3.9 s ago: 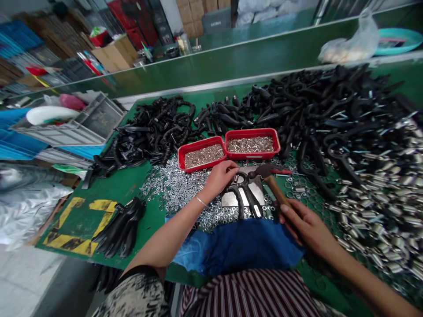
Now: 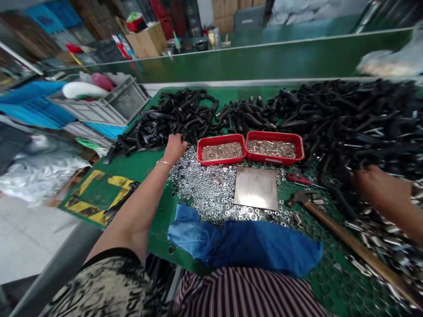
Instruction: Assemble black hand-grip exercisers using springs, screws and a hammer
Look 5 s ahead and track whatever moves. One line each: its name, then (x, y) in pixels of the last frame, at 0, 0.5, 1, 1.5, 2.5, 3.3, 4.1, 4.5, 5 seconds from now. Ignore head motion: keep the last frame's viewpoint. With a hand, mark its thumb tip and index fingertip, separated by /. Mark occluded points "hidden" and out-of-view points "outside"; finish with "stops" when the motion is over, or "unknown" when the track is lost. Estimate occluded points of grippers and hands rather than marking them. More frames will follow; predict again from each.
black T-shaped gripper handle: (182, 141) (204, 185) (202, 176) (240, 180) (260, 193) (261, 188) (258, 185) (258, 187) (260, 191)
silver metal spring: hidden hidden (297, 172) (292, 175) (279, 187) (279, 187) (273, 178) stops
left hand: (184, 143)/(183, 139) (198, 183)/(202, 182) (198, 179)/(200, 177) (256, 175)/(251, 174) (276, 184)/(273, 181) (276, 195)/(272, 187) (268, 187)/(260, 175) (270, 190)/(263, 178) (275, 193)/(267, 184)
right hand: (352, 176)/(354, 185) (333, 164)/(336, 165) (301, 168)/(306, 170) (293, 171)/(299, 172) (283, 187)/(282, 187) (282, 184)/(284, 185) (280, 179)/(283, 178) (277, 183)/(280, 181) (275, 181)/(275, 180)

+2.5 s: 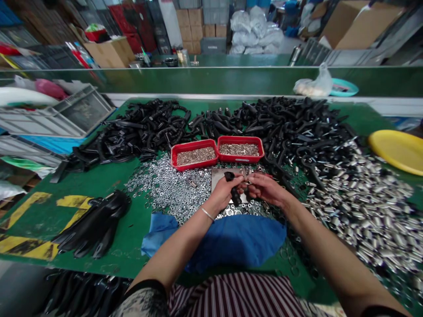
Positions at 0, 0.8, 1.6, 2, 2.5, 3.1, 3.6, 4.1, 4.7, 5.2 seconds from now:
black T-shaped gripper handle: (233, 188) (234, 183) (231, 181) (231, 183) (233, 185) (220, 186) (223, 183) (229, 182) stops
silver metal spring: (247, 179) (247, 179) (241, 171) (240, 170) (240, 171) (221, 166) (222, 168) (232, 172) (232, 162) (227, 163)
left hand: (245, 177)/(243, 175) (246, 187)/(243, 181) (240, 181)/(233, 172) (241, 183)/(235, 174) (244, 184)/(238, 178) (224, 171)/(225, 173) (230, 168)/(230, 173) (237, 174)/(237, 175) (238, 165)/(236, 169) (235, 163)/(234, 169)
right hand: (250, 178)/(250, 179) (249, 176)/(252, 177) (246, 171)/(250, 171) (245, 175)/(248, 173) (244, 173)/(243, 174) (254, 186)/(256, 187) (244, 175)/(244, 173) (238, 183)/(241, 183) (291, 160)/(285, 162) (266, 166)/(262, 163)

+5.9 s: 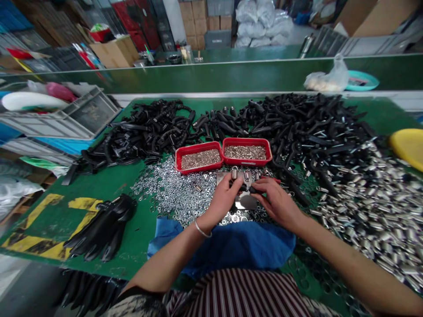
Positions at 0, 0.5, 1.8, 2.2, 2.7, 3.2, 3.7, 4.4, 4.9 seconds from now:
wooden-handled hammer: (311, 219) (311, 219) (311, 219) (311, 219) (305, 214) (302, 212) (299, 209) (306, 224) (289, 214)
black T-shaped gripper handle: (237, 194) (234, 187) (236, 192) (235, 197) (212, 183) (221, 186) (230, 189) stops
silver metal spring: (235, 173) (234, 176) (229, 179) (235, 187) (242, 187) (242, 182) stops
left hand: (244, 177)/(243, 180) (241, 180)/(239, 183) (233, 178)/(234, 182) (237, 187)/(237, 186) (238, 185)/(238, 187) (244, 186)/(239, 183) (236, 153)/(235, 154) (237, 156)/(237, 156) (219, 173)/(223, 174)
right hand: (252, 196)/(253, 189) (246, 185)/(242, 208) (237, 193)/(243, 200) (240, 194)/(238, 207) (270, 183)/(266, 172) (296, 215)/(292, 206) (290, 207)/(286, 201) (283, 207)/(277, 209) (277, 202)/(276, 205)

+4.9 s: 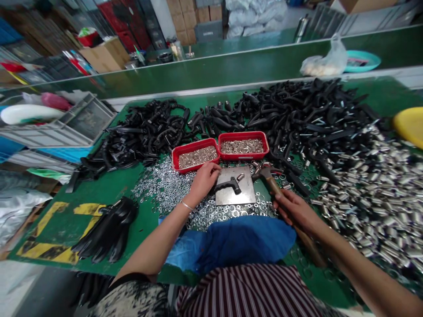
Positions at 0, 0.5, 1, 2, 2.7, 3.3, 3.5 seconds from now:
wooden-handled hammer: (286, 205) (282, 202) (282, 203) (283, 203) (283, 201) (273, 187) (272, 188)
left hand: (216, 170)/(220, 170) (206, 156)/(208, 154) (209, 171)/(207, 173) (223, 170)/(222, 171) (237, 177)/(232, 179) (242, 192)/(227, 165) (242, 192)/(227, 164)
right hand: (276, 194)/(275, 197) (275, 194)/(272, 195) (274, 193)/(273, 196) (274, 193)/(271, 194) (276, 193)/(271, 187) (260, 186)/(257, 186) (261, 185)/(257, 180)

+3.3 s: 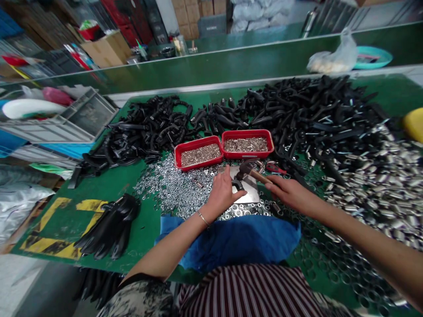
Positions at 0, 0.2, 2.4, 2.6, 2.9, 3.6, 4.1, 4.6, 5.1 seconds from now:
wooden-handled hammer: (278, 188) (277, 188) (287, 195) stops
black T-shaped gripper handle: (237, 185) (237, 186) hidden hidden hidden (256, 211) (253, 208) (251, 213) (259, 245)
black hooked gripper handle: hidden hidden (248, 191) (251, 190) (252, 194) (232, 206) (238, 206) (238, 196) (243, 230)
right hand: (264, 186)/(261, 186) (266, 185)/(262, 180) (256, 175)/(252, 185) (249, 180)/(259, 187) (259, 175)/(257, 188) (251, 181)/(259, 192) (247, 182)/(255, 193) (248, 189)/(253, 196) (257, 222)/(254, 222)

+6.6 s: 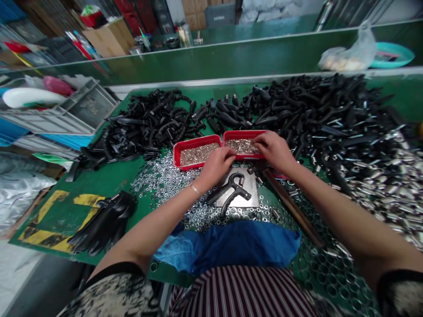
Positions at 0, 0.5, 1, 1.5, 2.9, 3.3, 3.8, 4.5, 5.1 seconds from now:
wooden-handled hammer: (288, 201) (288, 201) (288, 201) (284, 187) (282, 235) stops
black hooked gripper handle: (222, 189) (226, 185) (225, 187) (224, 188) (245, 193) (245, 196) (245, 197) (245, 197) (246, 205)
silver metal spring: (241, 181) (241, 180) (241, 182) (242, 183) (234, 175) (234, 174) (234, 174) (234, 173) hidden
red-handled screwdriver: (281, 176) (281, 176) hidden hidden (279, 162) (252, 165) (250, 166) (251, 167) (234, 178)
left hand: (234, 158)/(237, 157) (234, 181)/(232, 184) (238, 185)/(236, 186) (237, 200)/(239, 189) (236, 194)/(232, 179) (235, 193)/(232, 178) stops
right hand: (254, 146)/(250, 147) (247, 172)/(248, 175) (243, 173)/(243, 173) (272, 182)/(277, 181) (279, 170)/(285, 167) (242, 164)/(246, 166) (239, 167)/(244, 169) (241, 166)/(245, 167) (227, 176)/(232, 173)

